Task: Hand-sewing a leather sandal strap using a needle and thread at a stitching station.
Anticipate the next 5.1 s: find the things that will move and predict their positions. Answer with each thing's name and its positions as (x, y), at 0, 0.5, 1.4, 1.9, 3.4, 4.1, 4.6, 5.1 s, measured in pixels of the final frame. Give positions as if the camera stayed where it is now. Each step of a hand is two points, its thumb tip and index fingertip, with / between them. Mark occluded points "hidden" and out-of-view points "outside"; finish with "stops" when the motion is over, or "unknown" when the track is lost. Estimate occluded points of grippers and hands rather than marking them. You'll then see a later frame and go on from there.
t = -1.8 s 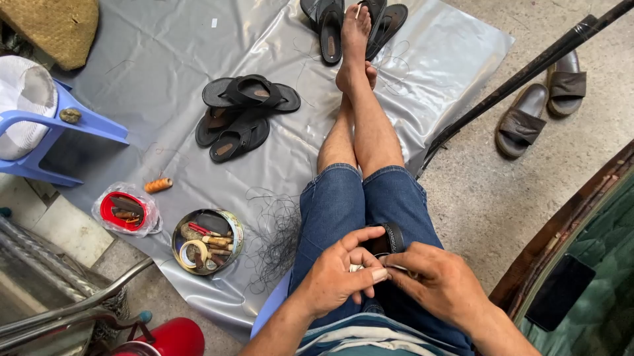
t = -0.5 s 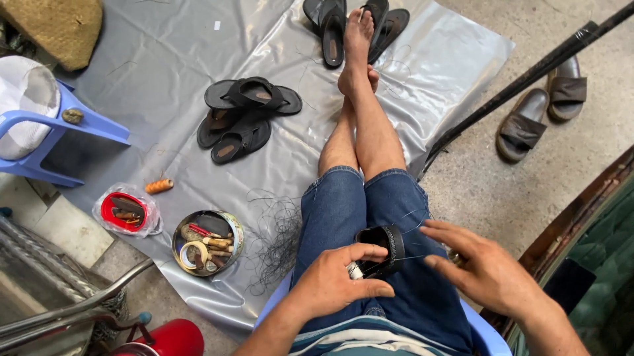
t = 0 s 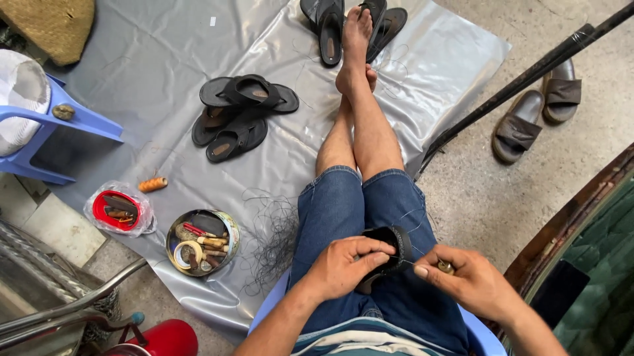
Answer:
stitching awl: (445, 266) (432, 261) (410, 253) (427, 253) (440, 254) (444, 257) (449, 257) (453, 257)
length of sewing thread: (407, 262) (328, 240) (314, 253) (322, 254) (422, 255) (408, 256) (394, 257) (402, 253)
left hand: (385, 258)/(393, 249) (237, 198)/(235, 194) (399, 264)/(397, 259) (418, 262)/(415, 261) (401, 253)/(417, 243) (383, 278)/(385, 236) (371, 247)/(377, 243) (360, 266)/(371, 266)
right hand: (417, 270)/(421, 277) (483, 237)/(463, 215) (436, 268)/(409, 250) (446, 262)/(423, 253) (460, 284)/(428, 255) (424, 255)/(417, 266) (469, 232)/(473, 238) (420, 235)/(419, 212)

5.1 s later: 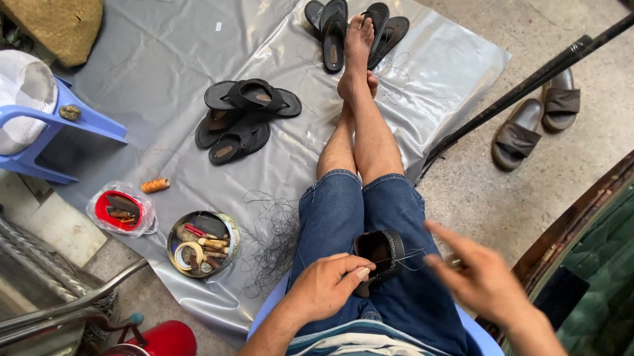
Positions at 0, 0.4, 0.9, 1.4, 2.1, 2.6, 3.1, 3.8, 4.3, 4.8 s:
black leather sandal: (379, 255) (383, 253) (388, 247) (383, 242) (380, 233) (380, 233) (380, 228) stops
stitching awl: (455, 262) (443, 260) (441, 250) (435, 268) (418, 257) (406, 249) (407, 245) (417, 243) (411, 246) (410, 251)
length of sewing thread: (404, 257) (388, 263) (409, 251) (383, 242) (339, 228) (377, 247) (319, 242) (322, 239) (349, 243) (377, 248)
left hand: (363, 269)/(374, 269) (361, 278)/(365, 279) (395, 267)/(388, 236) (397, 283)/(392, 248) (254, 199)/(266, 200) (375, 269)/(372, 255) (394, 257)/(391, 251) (408, 252)/(406, 249) (383, 256)/(384, 257) (391, 250)/(412, 238)
right hand: (422, 240)/(421, 217) (417, 261)/(412, 264) (416, 250)/(413, 257) (412, 269)/(417, 277) (532, 216)/(505, 195) (428, 267)/(404, 248) (432, 261)/(403, 243) (431, 256)/(414, 243) (423, 260)/(411, 247) (441, 274)/(416, 247)

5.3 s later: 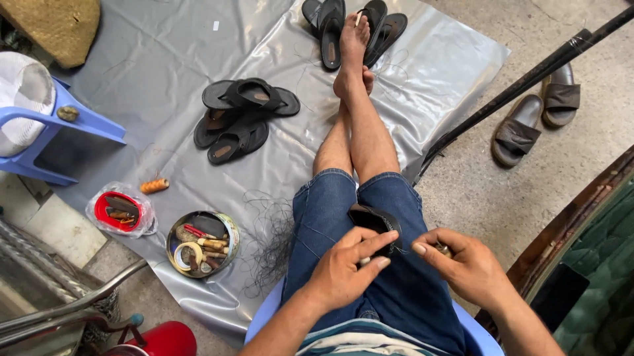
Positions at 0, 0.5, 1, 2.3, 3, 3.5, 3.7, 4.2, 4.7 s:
black leather sandal: (376, 227) (378, 231) (377, 232) (380, 230) (373, 230) (376, 225) (377, 225) (381, 226) (373, 248)
stitching awl: (442, 249) hidden hidden (439, 249) (428, 227) (402, 239) (403, 239) (411, 243) (412, 276)
length of sewing thread: (401, 250) (380, 254) (381, 248) (401, 247) (321, 230) (311, 235) (313, 238) (316, 239) (311, 252)
left hand: (383, 260)/(396, 234) (371, 266)/(373, 225) (358, 242)/(364, 240) (378, 241)/(385, 237) (234, 206)/(216, 188) (390, 252)/(387, 247) (393, 253)/(390, 249) (403, 255)/(402, 252) (390, 283)/(391, 278)
right hand: (418, 247)/(417, 253) (407, 250)/(394, 254) (560, 138)/(548, 134) (413, 251)/(412, 257) (451, 248)/(429, 228) (427, 253)/(398, 240) (427, 253)/(401, 240) (428, 255)/(409, 246) (424, 292)/(412, 273)

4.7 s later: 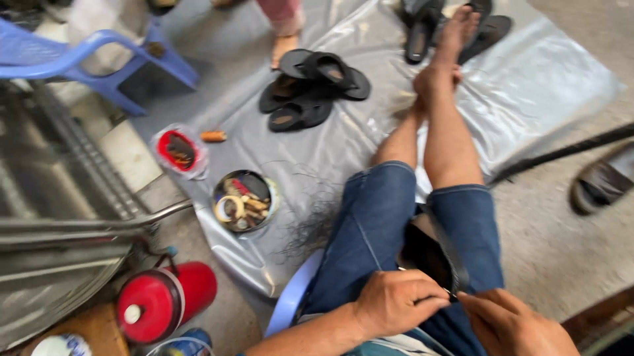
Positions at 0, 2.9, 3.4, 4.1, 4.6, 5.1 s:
black leather sandal: (434, 257) hidden hidden (364, 212) (415, 220) (428, 234)
stitching awl: (461, 297) hidden hidden (393, 224) (446, 239) (457, 252)
length of sewing thread: (367, 242) hidden hidden hidden hidden (344, 276)
round dark red jug lid: (146, 308) (146, 325) (159, 325) (169, 292) stops
left hand: (446, 298)/(448, 294) (146, 333)/(140, 328) outside (157, 289)/(165, 272) (407, 251)/(398, 228) (291, 251)/(284, 242)

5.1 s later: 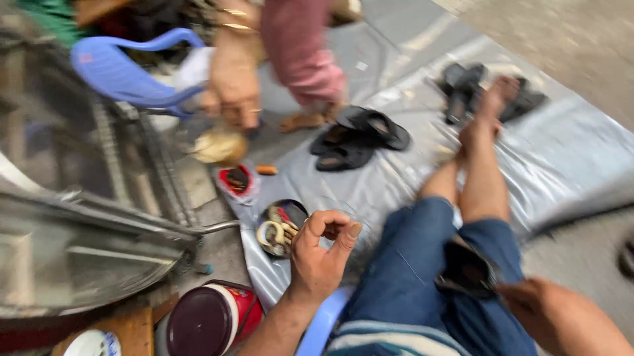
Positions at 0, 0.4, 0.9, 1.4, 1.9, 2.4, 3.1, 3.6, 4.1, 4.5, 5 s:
black leather sandal: (468, 269) (476, 273) (475, 274) (486, 269) (491, 263) (488, 261) (489, 259) (489, 249) (502, 244) (502, 244) (496, 260)
stitching awl: (498, 290) (504, 296) (506, 294) (514, 286) (515, 285) (561, 299) (550, 304) (550, 302) (551, 301) (549, 305) (559, 314)
length of sewing thread: (401, 257) (444, 275) (485, 292) (498, 274) (497, 265) (495, 273) (493, 282) (487, 282) (503, 286) (521, 279) (516, 293)
left hand: (360, 231)/(353, 227) (475, 306)/(475, 294) (465, 290)/(469, 290) (485, 268)/(488, 256) (487, 269)/(501, 249) (498, 278)/(519, 272) (476, 294)/(496, 258) (475, 260)/(479, 265) (467, 278)/(475, 283) (488, 272)/(495, 278) (495, 268)/(501, 266)
right hand: (502, 306)/(493, 294) (514, 311)/(504, 294) (515, 308)/(504, 293) (525, 304)/(512, 285) (527, 305)/(514, 285) (600, 343)/(563, 300) (523, 294)/(504, 291) outside (519, 296)/(517, 279) (523, 296)/(516, 298) (529, 303)/(523, 308)

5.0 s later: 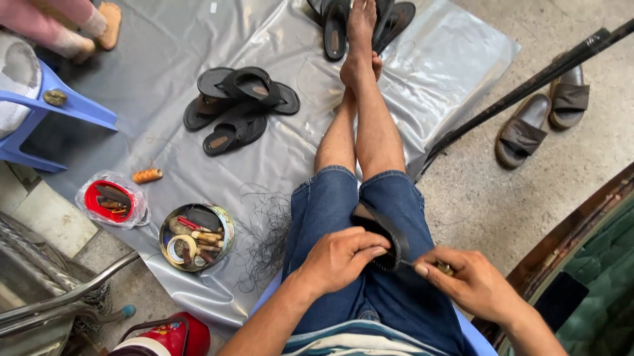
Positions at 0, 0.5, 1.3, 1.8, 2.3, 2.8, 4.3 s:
black leather sandal: (382, 237) (375, 237) (377, 233) (381, 233) (382, 232) (382, 225) (373, 225)
stitching awl: (444, 267) (429, 262) (404, 254) (419, 255) (416, 252) (411, 254) (455, 264)
length of sewing thread: (406, 263) (333, 233) (314, 253) (322, 255) (317, 252) (313, 247) (411, 265)
left hand: (383, 249)/(388, 241) (256, 193)/(253, 191) (395, 267)/(390, 260) (410, 265)/(408, 262) (407, 265)/(405, 260) (396, 256)/(399, 253) (401, 256)/(401, 251)
right hand: (419, 266)/(416, 269) (472, 249)/(446, 223) (429, 271)/(403, 252) (437, 270)/(418, 253) (426, 264)/(414, 251) (423, 269)/(409, 255) (422, 276)/(437, 273)

